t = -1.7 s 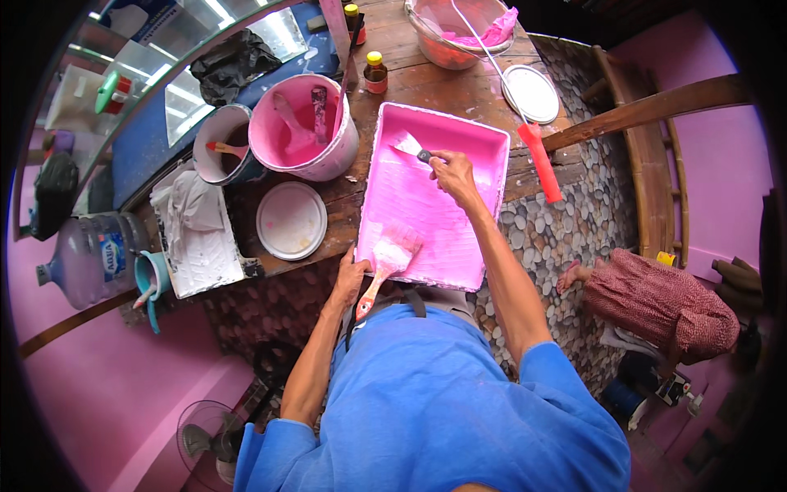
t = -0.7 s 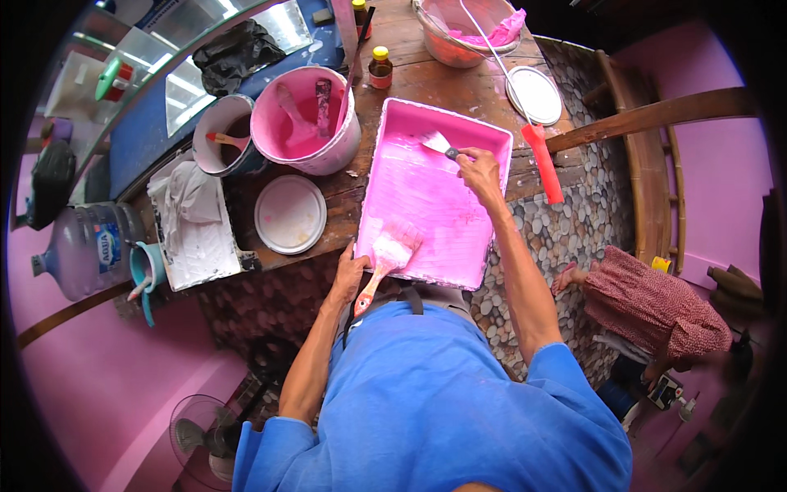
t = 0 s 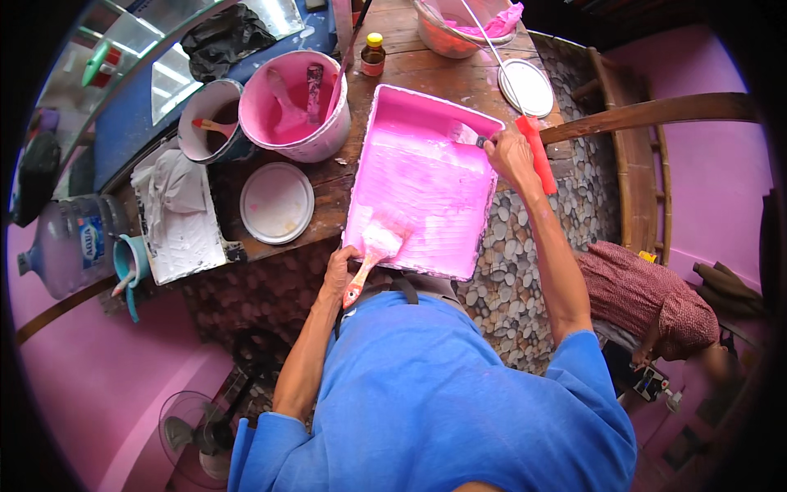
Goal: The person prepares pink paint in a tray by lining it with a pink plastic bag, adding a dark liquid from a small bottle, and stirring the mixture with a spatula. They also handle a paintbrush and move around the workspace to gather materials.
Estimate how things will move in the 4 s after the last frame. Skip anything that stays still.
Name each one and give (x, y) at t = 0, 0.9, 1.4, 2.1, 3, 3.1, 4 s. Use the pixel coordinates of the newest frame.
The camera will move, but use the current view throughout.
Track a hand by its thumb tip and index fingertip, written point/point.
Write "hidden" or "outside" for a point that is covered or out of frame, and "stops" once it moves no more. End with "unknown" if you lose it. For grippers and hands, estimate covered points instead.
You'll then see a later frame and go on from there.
metal spatula with black handle: (475, 139) (479, 148) (465, 148) (449, 132) (396, 127) (397, 121) (477, 148)
right hand: (487, 145)/(492, 142) (493, 150)/(493, 155) (484, 150)/(485, 155) (456, 143)/(457, 142) (404, 130)/(411, 135) (404, 129)/(410, 134) (486, 171)/(483, 163)

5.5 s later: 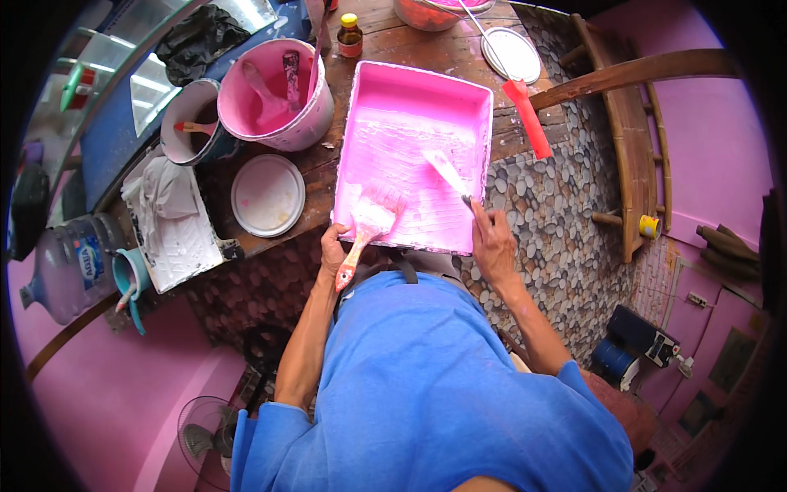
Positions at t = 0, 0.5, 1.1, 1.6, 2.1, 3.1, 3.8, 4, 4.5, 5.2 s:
metal spatula with black handle: (455, 182) (436, 160) (410, 147) (448, 202) (467, 178) (440, 196) (407, 169) (391, 140) (454, 133) (429, 107)
right hand: (478, 222)/(476, 201) (458, 203)/(455, 178) (439, 189)/(430, 165) (464, 246)/(463, 219) (486, 214)/(484, 193) (470, 233)/(463, 214) (434, 204)/(425, 182) (415, 173)/(410, 156) (471, 164)/(473, 147) (478, 93)/(485, 99)

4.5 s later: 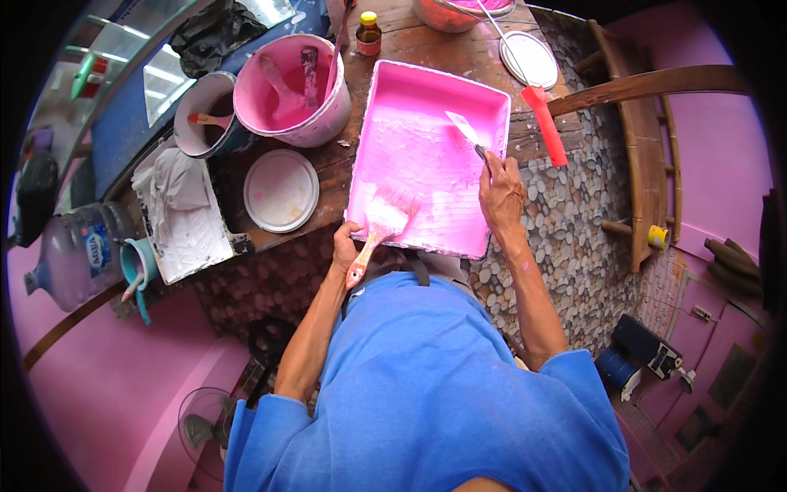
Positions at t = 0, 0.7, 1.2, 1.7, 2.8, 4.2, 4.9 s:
metal spatula with black handle: (471, 137) (447, 109) (429, 91) (420, 100) (415, 107) (475, 116) (493, 121)
left hand: (355, 228)/(365, 220) (358, 228)/(366, 221) (361, 230)/(367, 226) (365, 231)/(371, 228) (380, 239)/(366, 228) (364, 233)/(368, 228) (368, 237)/(360, 227)
right hand: (486, 168)/(489, 152) (496, 97)/(502, 104) (440, 78)/(443, 74) (432, 105)/(438, 101) (430, 112)/(428, 104) (481, 123)/(484, 120) (500, 121)/(503, 116)

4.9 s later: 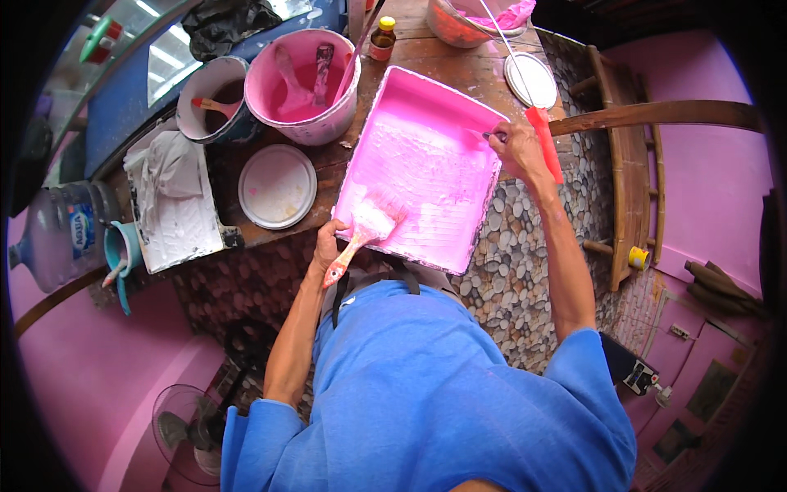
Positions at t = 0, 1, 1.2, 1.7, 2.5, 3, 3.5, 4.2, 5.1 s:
metal spatula with black handle: (487, 135) (453, 123) (443, 114) (410, 119) (420, 115) (457, 156) (488, 156) (455, 157) (463, 170)
paintbrush with red-tipped wooden handle: (365, 231) (364, 234) (365, 233) (364, 233) (365, 233) (359, 235) (355, 233) (356, 233) (411, 212)
left hand: (355, 240)/(348, 230) (351, 232)/(349, 226) (354, 237)/(350, 228) (352, 235)/(351, 230) (355, 238)/(350, 231) (339, 232)/(345, 222) (332, 225)/(345, 216) (334, 226)/(344, 216) (376, 189)/(387, 183)
right hand: (493, 136)/(497, 131) (462, 131)/(464, 126) (450, 128)/(453, 127) (422, 123)/(424, 120) (430, 132)/(431, 126) (467, 182)/(472, 171) (492, 182)/(498, 174) (460, 179)/(466, 183) (459, 189)/(466, 179)

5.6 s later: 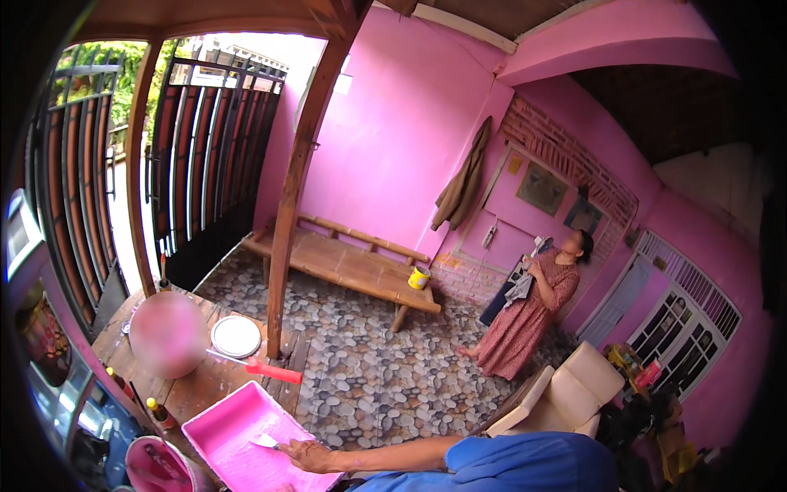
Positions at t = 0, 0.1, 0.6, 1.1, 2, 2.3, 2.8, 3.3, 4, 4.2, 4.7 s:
pink paint tray: (258, 445) (258, 450) (264, 458) (263, 460) (259, 467) (260, 469) (267, 487) stops
metal spatula with black handle: (272, 443) (274, 444) (281, 431) (264, 417) (260, 419) (268, 420) (291, 430) (274, 434) (232, 435) (232, 443) (241, 442)
left hand: (270, 489)/(270, 481) outside/(271, 491) outside outside outside outside outside outside outside outside outside
right hand: (292, 458)/(283, 446) (296, 455)/(286, 446) (307, 443)/(297, 433) (286, 420)/(277, 412) (281, 420)/(272, 414) (291, 417)/(281, 412) (305, 422)/(300, 419) (254, 422)/(253, 419) (242, 426)/(239, 422) (235, 431)/(237, 430) (248, 432)/(246, 430)

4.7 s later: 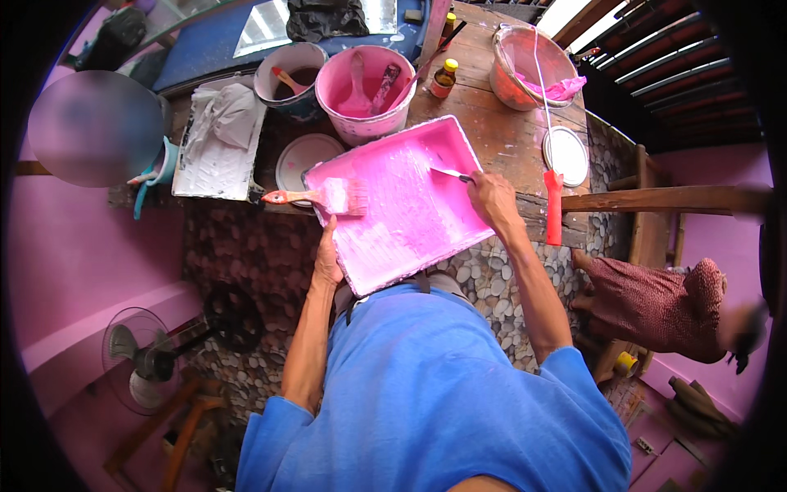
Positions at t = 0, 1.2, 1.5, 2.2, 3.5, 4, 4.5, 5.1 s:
metal spatula with black handle: (455, 175) (451, 213) (469, 215) (494, 231) (503, 234) (426, 107) (395, 98) (392, 93)
paintbrush with red-tipped wooden handle: (320, 197) (319, 200) (319, 200) (308, 196) (312, 204) (315, 210) (318, 218) (315, 227)
left hand: (334, 218)/(356, 214) (337, 229)/(350, 224) (337, 230)/(348, 222) (323, 227)/(332, 223) (326, 234)/(335, 226) (331, 238)/(342, 231) (324, 217)/(336, 209) (323, 227)/(327, 215)
right hand: (471, 181)/(472, 180) (466, 245)/(467, 237) (487, 251)/(491, 236) (516, 255)/(512, 240) (520, 274)/(518, 269) (454, 137)/(459, 128) (401, 90)/(418, 75) (540, 190)/(552, 180)

